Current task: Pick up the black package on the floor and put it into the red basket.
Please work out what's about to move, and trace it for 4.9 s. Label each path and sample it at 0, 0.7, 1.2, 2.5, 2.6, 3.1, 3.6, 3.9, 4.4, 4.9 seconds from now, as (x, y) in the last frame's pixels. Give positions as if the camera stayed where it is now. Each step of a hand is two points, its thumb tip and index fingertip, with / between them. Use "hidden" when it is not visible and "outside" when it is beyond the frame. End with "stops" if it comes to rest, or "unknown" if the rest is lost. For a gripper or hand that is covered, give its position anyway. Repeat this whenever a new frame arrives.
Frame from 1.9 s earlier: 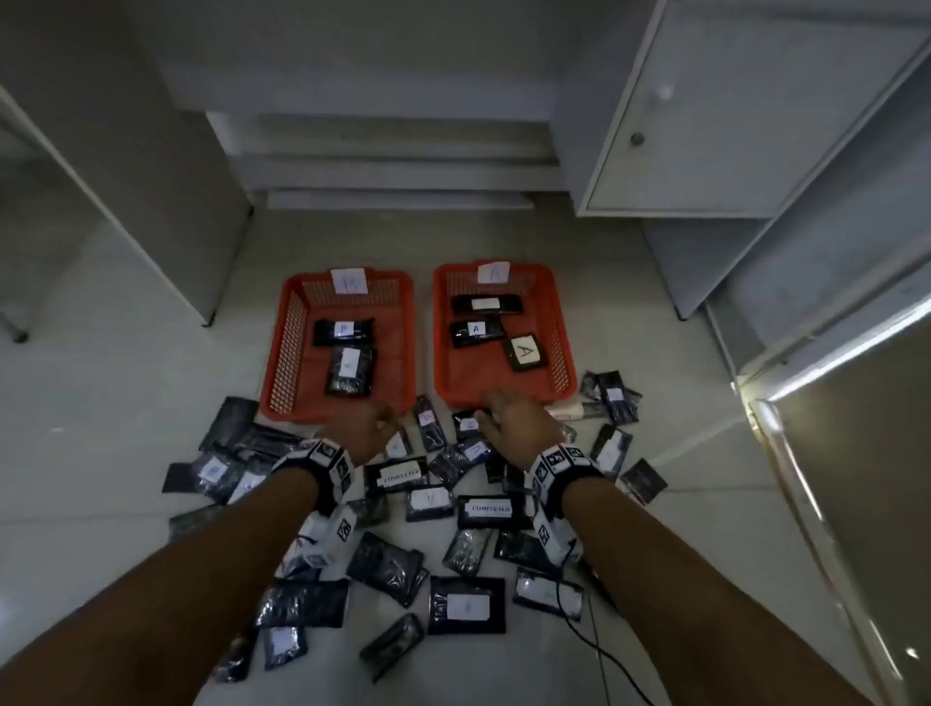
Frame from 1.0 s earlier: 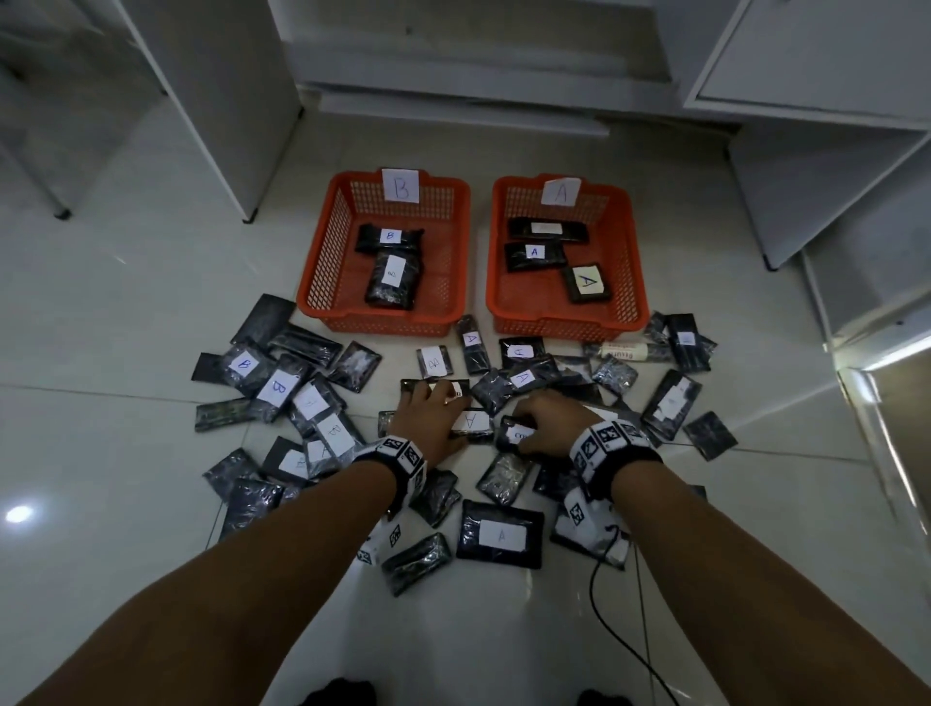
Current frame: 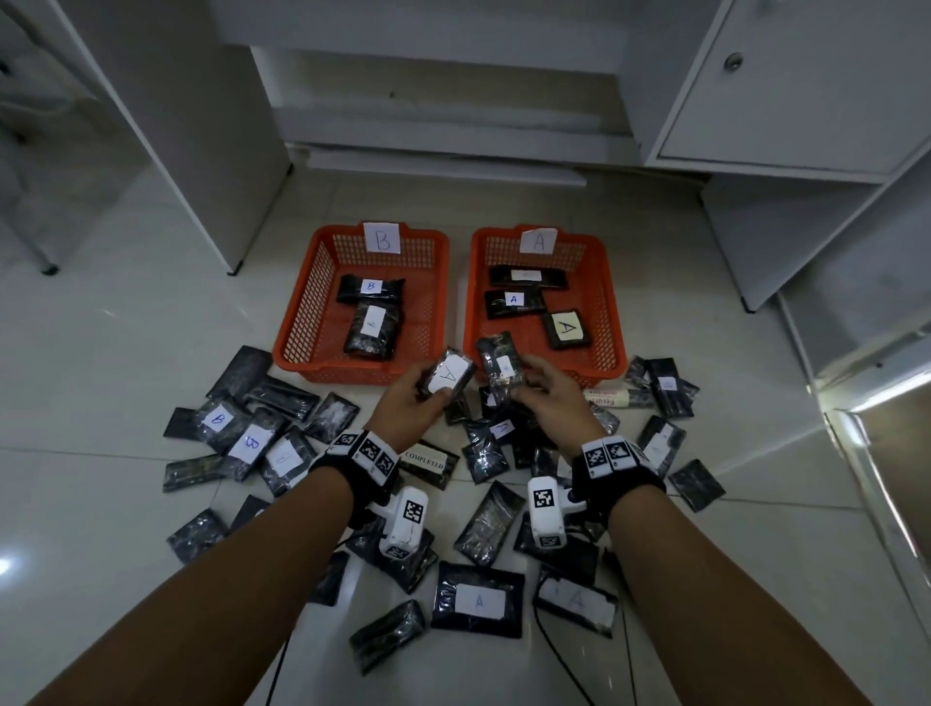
small black package labeled A: (449, 374) (439, 337) (370, 323) (506, 348) stops
narrow black package with white label: (500, 364) (501, 336) (411, 319) (420, 340) stops
black package labeled COMPLETED and B: (426, 461) (426, 461) (426, 461) (426, 461) (426, 461) (408, 436) (374, 421) (363, 427) (386, 425) (409, 420)
oblong black package labeled A: (499, 431) (499, 431) (499, 431) (499, 431) (499, 431) (499, 431) (479, 430) (476, 440) (466, 414) (477, 379)
left hand: (449, 389)/(443, 366) (441, 349)/(433, 332) (372, 332)/(363, 319) (453, 414)/(452, 411) (429, 430)/(429, 423) (393, 475)/(387, 456) (376, 423)/(379, 415) (362, 431)/(367, 422) (382, 430)/(390, 420) (392, 421)/(407, 424)
right hand: (508, 391)/(519, 353) (517, 343)/(523, 332) (421, 325)/(425, 313) (477, 387)/(481, 386) (459, 424)/(465, 420) (433, 462)/(442, 452) (471, 439)/(486, 416) (499, 449)/(480, 399) (482, 428)/(470, 421) (469, 402)/(484, 385)

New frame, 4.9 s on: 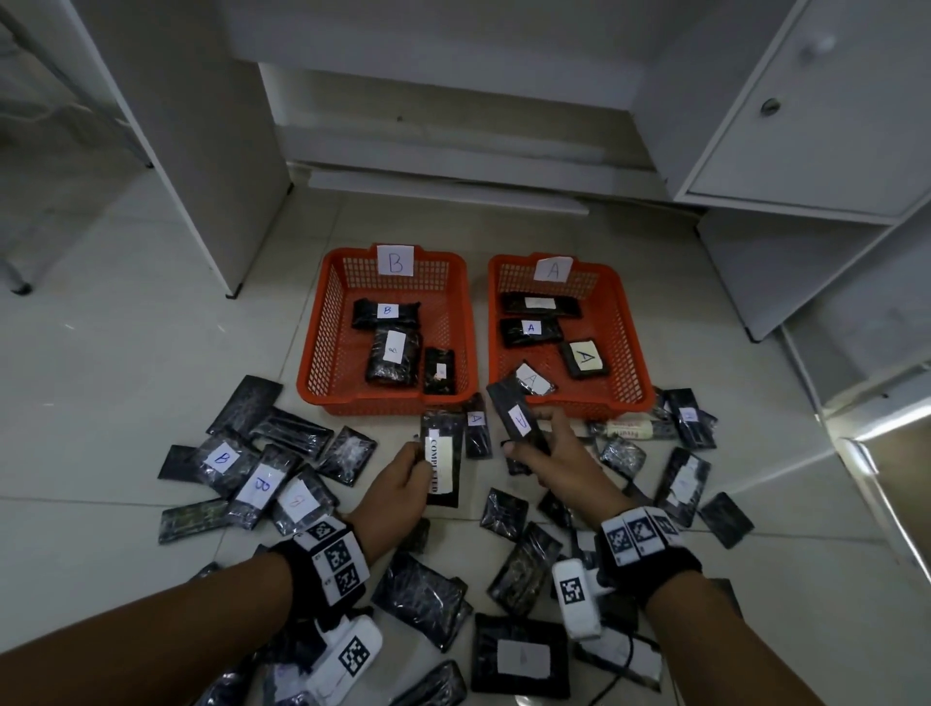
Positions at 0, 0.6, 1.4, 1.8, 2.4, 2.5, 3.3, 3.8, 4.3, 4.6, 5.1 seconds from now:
black package labeled COMPLETED and B: (441, 459) (449, 417) (484, 390) (465, 368) (412, 363) (403, 377) stops
oblong black package labeled A: (516, 415) (526, 413) (556, 363) (562, 358) (538, 370) stops
small shiny black package labeled B: (416, 534) (416, 534) (416, 534) (416, 534) (416, 534) (416, 534) (347, 507) (374, 437) (360, 344) (371, 368) (341, 374)
small black package with white label: (503, 514) (503, 514) (503, 514) (503, 514) (503, 514) (496, 508) (438, 464) (445, 422) (448, 371) (441, 367) (438, 377)
left hand: (426, 462)/(442, 465) (445, 446)/(461, 439) (469, 384)/(492, 384) (463, 388)/(465, 382) (402, 357)/(386, 338) (397, 361)/(381, 346) (336, 514)/(338, 498) (350, 456)/(368, 422) (350, 353)/(345, 341) (348, 368)/(345, 365) (375, 462)/(371, 436)
right hand: (509, 441)/(522, 421) (545, 419)/(524, 411) (568, 398)/(575, 352) (557, 377)/(575, 365) (482, 443)/(480, 436) (435, 488)/(434, 471) (451, 460)/(432, 457) (451, 440)/(448, 435) (455, 377)/(485, 363) (449, 362)/(470, 356) (413, 429)/(420, 414)

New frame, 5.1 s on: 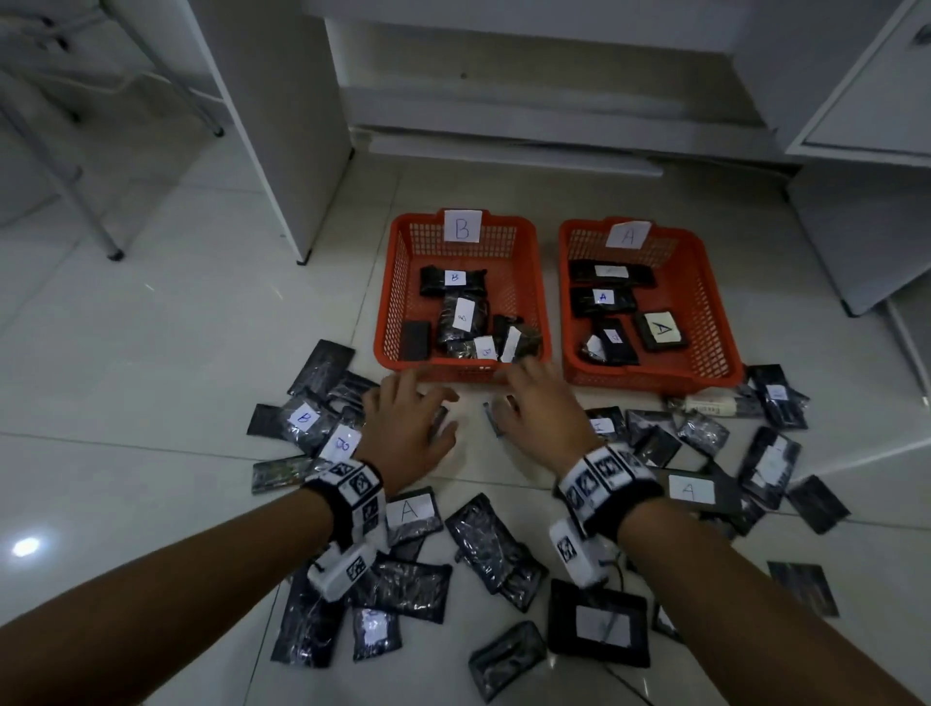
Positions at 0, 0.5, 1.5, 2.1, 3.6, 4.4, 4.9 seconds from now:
black package with large A label: (412, 514) (411, 514) (440, 438) (413, 434) (602, 357) stops
glossy black package labeled B: (482, 537) (468, 493) (492, 415) (576, 358) (508, 322) stops
glossy black package labeled A: (522, 578) (522, 578) (522, 578) (522, 578) (522, 578) (492, 482) (529, 424)
long black package labeled B: (400, 587) (400, 587) (400, 587) (400, 587) (400, 587) (415, 483) (431, 418)
left hand: (454, 427)/(449, 401) (415, 534)/(401, 485) (420, 442)/(430, 422) (403, 435)/(411, 420) (425, 475)/(428, 477) (410, 473)/(405, 496) (417, 418)/(439, 402)
right hand: (493, 396)/(497, 382) (468, 526)/(475, 498) (508, 452)/(501, 419) (592, 374)/(611, 353) (544, 393)/(550, 377) (505, 468)/(499, 457) (549, 409)/(536, 394)

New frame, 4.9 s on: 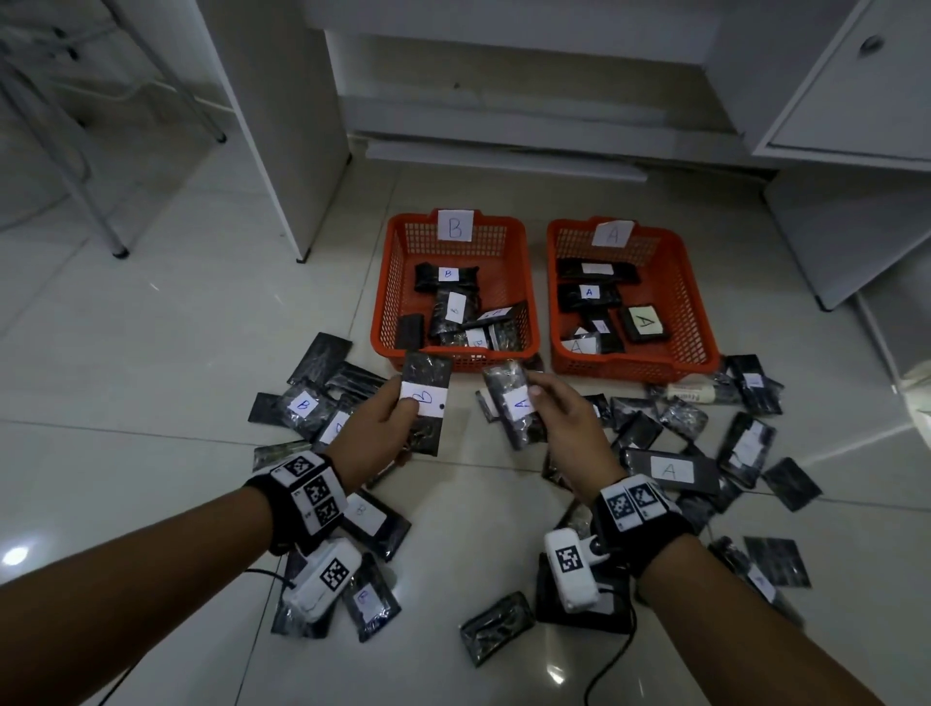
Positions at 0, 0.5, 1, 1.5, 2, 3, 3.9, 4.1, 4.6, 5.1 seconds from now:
glossy black package labeled A: (516, 403) (593, 317) (587, 329) (587, 329) (587, 329) hidden hidden hidden hidden hidden
long black package labeled B: (425, 400) (445, 323) (456, 315) stops
small black package with wide B label: (487, 405) (487, 405) (487, 405) (489, 402) (453, 387) (473, 360) (476, 338) stops
narrow black package labeled A: (535, 381) (535, 381) (535, 381) (535, 381) (528, 370) (583, 337) (588, 331) stops
small square black package labeled B: (566, 464) (566, 464) (566, 464) (566, 464) (566, 464) (566, 464) (566, 464) (557, 460) (468, 417) (470, 411)
left hand: (411, 398)/(432, 383) (435, 340)/(428, 318) (450, 316)/(442, 316) (418, 370)/(415, 371) (451, 394)/(446, 400) (465, 370)/(469, 368) (473, 330)/(448, 313) (452, 344)/(443, 334) (392, 447)/(371, 399) (383, 476)/(384, 407)
right hand: (535, 390)/(524, 377) (592, 329)/(600, 311) (567, 366)/(568, 356) (491, 404)/(505, 396) (511, 382)/(516, 383) (590, 348)/(600, 338) (556, 437)/(559, 428) (562, 491)/(561, 452) (484, 429)/(477, 420) (485, 423)/(479, 413)

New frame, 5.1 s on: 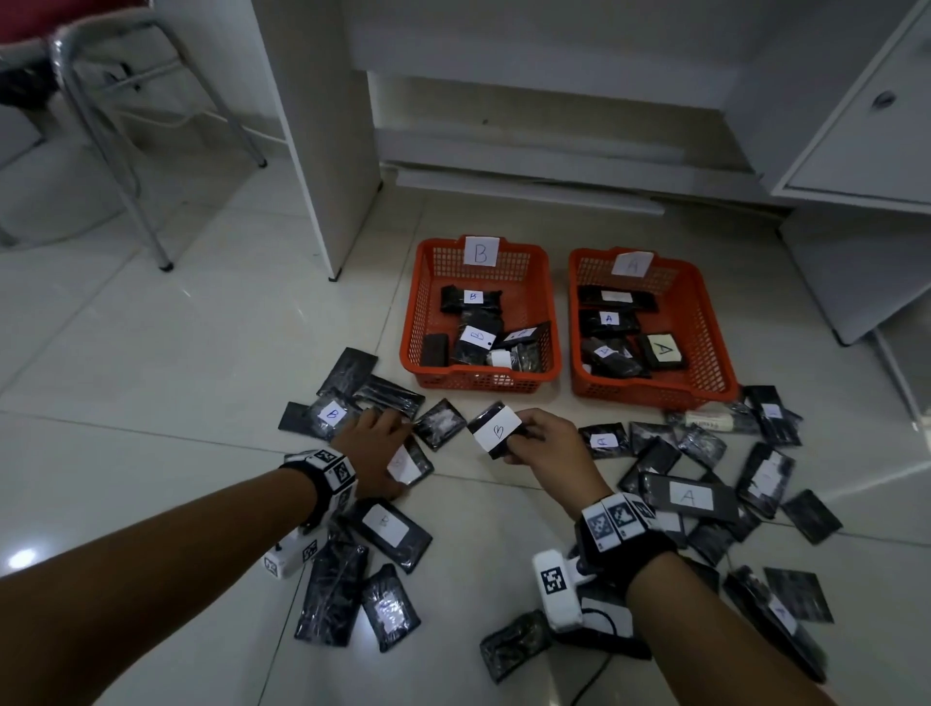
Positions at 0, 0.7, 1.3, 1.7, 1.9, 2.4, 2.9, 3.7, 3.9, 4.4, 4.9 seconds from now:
small square black package labeled B: (496, 428) (515, 392) (513, 346) (512, 351) (512, 351) (512, 351) hidden hidden hidden hidden hidden
shiny black package with white label: (407, 464) (435, 379) (435, 347) (432, 349) (432, 349) (432, 349) hidden hidden hidden hidden hidden
long shiny black package labeled B: hidden hidden hidden (368, 440) (374, 429) (389, 423) (421, 356) (433, 320) (452, 330) (447, 341) (447, 341)
square black package with white label: (438, 424) (438, 424) (438, 424) (438, 424) (434, 424) (458, 419) (500, 368) (483, 339) (494, 335) (501, 340) (501, 340)
left hand: (407, 489)/(409, 422) (435, 384)/(426, 357) (427, 327)/(405, 312) (381, 417)/(359, 407) (382, 447)/(363, 423) (401, 394)/(395, 403) (418, 364)/(426, 334) (425, 324)/(422, 307) (447, 332)/(443, 312) (423, 329)/(420, 309) (356, 395)/(345, 385)
right hand: (510, 440)/(504, 430) (532, 403)/(541, 387) (526, 346)/(532, 340) (472, 395)/(473, 379) (422, 444)/(441, 407) (464, 422)/(461, 415) (496, 386)/(509, 364) (499, 343)/(496, 339) (502, 349)/(504, 342) (459, 387)/(458, 381) (401, 420)/(405, 398)

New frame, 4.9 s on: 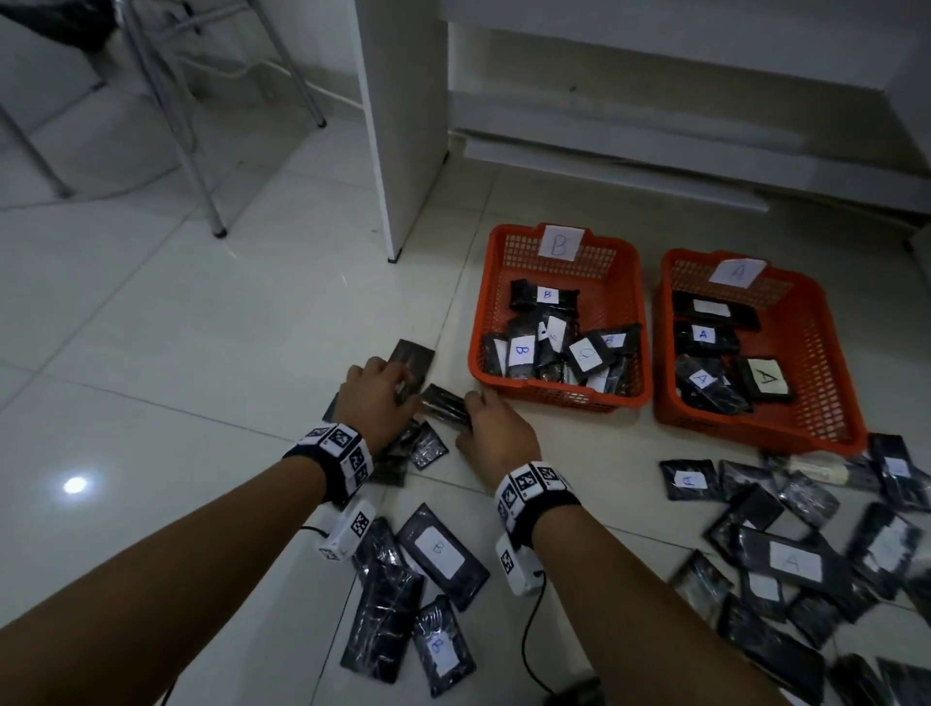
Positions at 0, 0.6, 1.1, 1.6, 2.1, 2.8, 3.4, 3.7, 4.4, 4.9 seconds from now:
long glossy black package with small label: (447, 406) (512, 409) (528, 390) (545, 385) (577, 351) (564, 356) (564, 356) (564, 356) (564, 356) hidden
flat black package with white label: (409, 362) (428, 359) (440, 383) (469, 374) (497, 347) (517, 348) stops
crinkled black package labeled B: hidden hidden hidden hidden hidden hidden (398, 438) (400, 437) (457, 411) (474, 409)
tiny shiny black package labeled B: (423, 445) (423, 445) (423, 445) (423, 445) (423, 445) (423, 445) (443, 465) (454, 475) (543, 421) (571, 392)
left hand: (416, 400)/(404, 386) (424, 388)/(414, 373) (410, 401)/(424, 393) (437, 395)/(448, 384) (476, 370)/(476, 359) (451, 369)/(444, 362) (404, 488)/(391, 438) (408, 465)/(379, 412) (456, 419)/(454, 387) (472, 415)/(472, 379)
right hand: (464, 433)/(469, 407) (544, 425)/(528, 421) (558, 414)/(548, 399) (574, 411)/(563, 400) (605, 357)/(604, 362) (504, 446)/(500, 432) (441, 488)/(443, 448) (455, 506)/(462, 460) (572, 424)/(557, 421) (587, 403)/(583, 392)

